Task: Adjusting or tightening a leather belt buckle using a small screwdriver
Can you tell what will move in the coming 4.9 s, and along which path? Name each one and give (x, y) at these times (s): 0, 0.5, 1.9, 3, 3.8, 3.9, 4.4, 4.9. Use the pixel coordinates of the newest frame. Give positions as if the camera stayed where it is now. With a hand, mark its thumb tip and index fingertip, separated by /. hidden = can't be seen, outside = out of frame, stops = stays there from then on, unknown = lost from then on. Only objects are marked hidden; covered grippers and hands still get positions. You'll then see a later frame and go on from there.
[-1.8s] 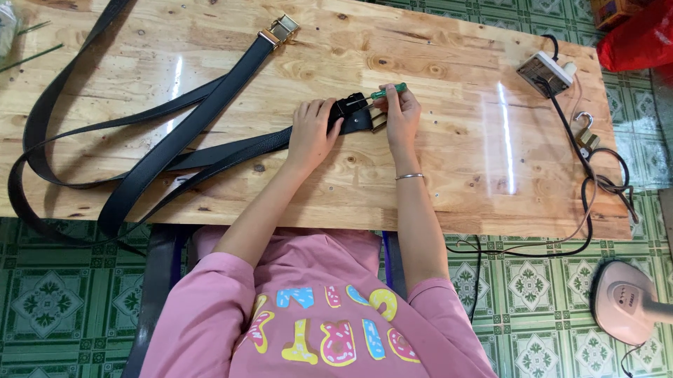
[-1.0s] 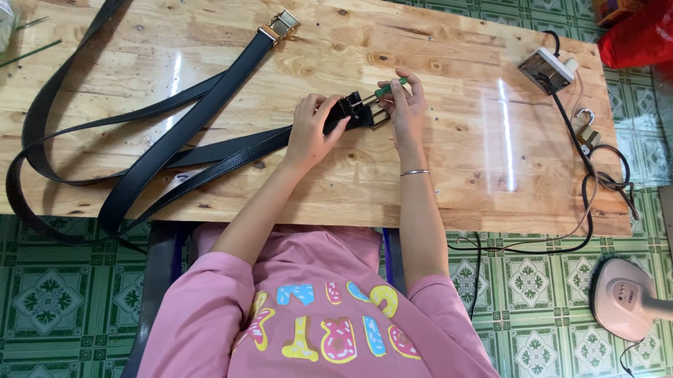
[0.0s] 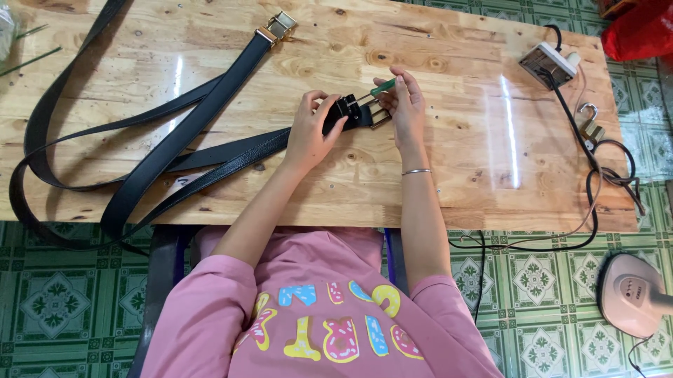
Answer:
green-handled screwdriver: (377, 90) (378, 85) (365, 90) (408, 88) (412, 89) (413, 88) (406, 95) (406, 96)
textured black belt with black buckle: (217, 173) (216, 176) (200, 189) (188, 199) (200, 199) (201, 201) (209, 202) (212, 191)
left hand: (344, 118)/(339, 97) (343, 117)/(338, 99) (339, 115)/(339, 100) (339, 115)/(337, 101) (338, 110)/(337, 103) (339, 110)/(337, 104) (338, 113)/(340, 105) (322, 115)/(332, 104)
right hand: (399, 78)/(392, 70) (369, 91)/(390, 63) (354, 104)/(382, 65) (401, 93)/(416, 77) (401, 94)/(420, 79) (401, 94)/(420, 79) (410, 87)/(407, 76) (411, 86)/(402, 80)

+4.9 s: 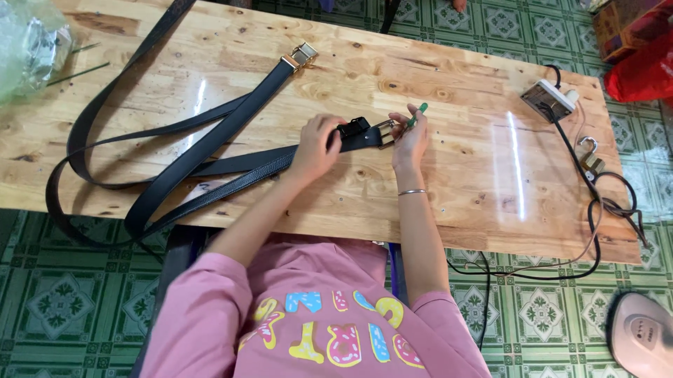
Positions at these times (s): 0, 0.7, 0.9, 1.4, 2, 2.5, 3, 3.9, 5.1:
green-handled screwdriver: (413, 121) (411, 117) (412, 115) (411, 116) (411, 117) (417, 113) (398, 108) (383, 110) (381, 115)
black belt with gold buckle: (197, 156) (195, 158) (200, 166) (199, 165) (182, 152) (189, 140) stops
textured black belt with black buckle: (233, 185) (233, 185) (233, 185) (233, 185) (233, 185) (246, 177) (246, 170) (235, 170) (235, 170)
left hand: (335, 133)/(345, 123) (275, 100)/(275, 75) (285, 110)/(295, 88) (286, 113)/(294, 91) (250, 88)/(251, 52) (356, 146)/(360, 134) (348, 129)/(343, 115) (360, 147)/(344, 124) (359, 145)/(346, 131)
right hand: (418, 112)/(410, 106) (414, 111)/(404, 110) (416, 111)/(406, 108) (417, 108)/(405, 106) (419, 111)/(408, 108) (421, 106)/(414, 107) (391, 109)/(388, 111) (376, 112)/(378, 104) (386, 109)/(387, 98)

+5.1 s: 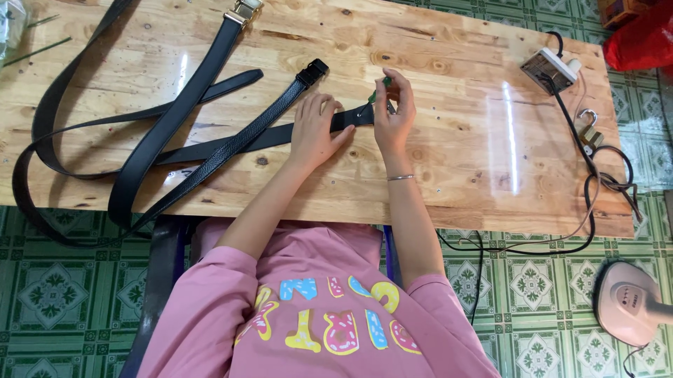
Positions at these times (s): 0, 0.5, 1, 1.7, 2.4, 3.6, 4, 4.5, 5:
black belt with pin buckle: (193, 152) (192, 153) (193, 153) (194, 154) (190, 154) (192, 159) (188, 152) (194, 157) (240, 145)
left hand: (352, 125)/(339, 111) (352, 125)/(339, 110) (353, 125)/(338, 111) (353, 125)/(339, 112) (348, 127)/(346, 118) stops

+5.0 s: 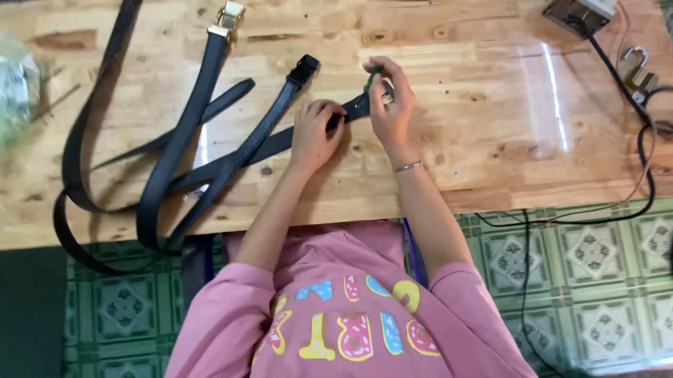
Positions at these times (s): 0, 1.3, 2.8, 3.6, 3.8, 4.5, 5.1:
green-handled screwdriver: (371, 80) (367, 75) (366, 74) (417, 66) (416, 64) (413, 59) (412, 58)
left hand: (341, 118)/(344, 111) (338, 115)/(340, 110) (356, 102)/(355, 98) (354, 103)/(359, 99) (356, 101)/(356, 100) (357, 102)/(355, 99) (357, 104)/(361, 97)
right hand: (375, 70)/(374, 57) (366, 74)/(375, 51) (359, 73)/(363, 56) (431, 57)/(443, 44) (429, 56)/(440, 43) (418, 54)/(426, 38) (416, 53)/(424, 35)

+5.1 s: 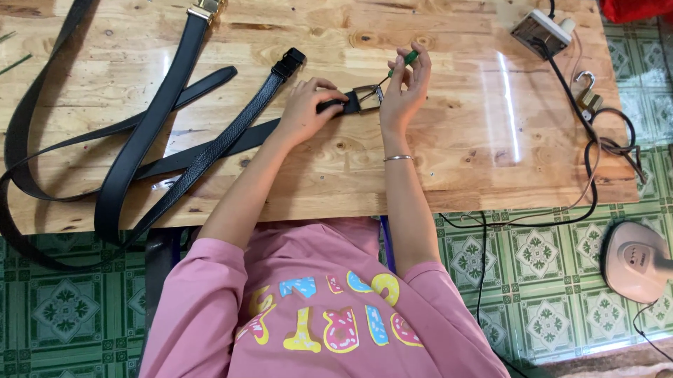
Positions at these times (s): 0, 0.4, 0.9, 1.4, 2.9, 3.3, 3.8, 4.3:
green-handled screwdriver: (400, 65) (403, 66) (419, 63) (368, 92) (367, 100) (390, 85) (393, 83) (388, 86)
left hand: (343, 106)/(347, 100) (346, 104)/(339, 103) (323, 85)/(320, 84) (317, 81)/(316, 83) (343, 103)/(340, 101) stops
right hand: (403, 61)/(411, 45) (404, 62)/(411, 47) (414, 65)/(422, 46) (357, 94)/(353, 90) (348, 108)/(349, 97) (378, 77)/(372, 73) (382, 74)/(376, 70) (373, 78)/(369, 77)

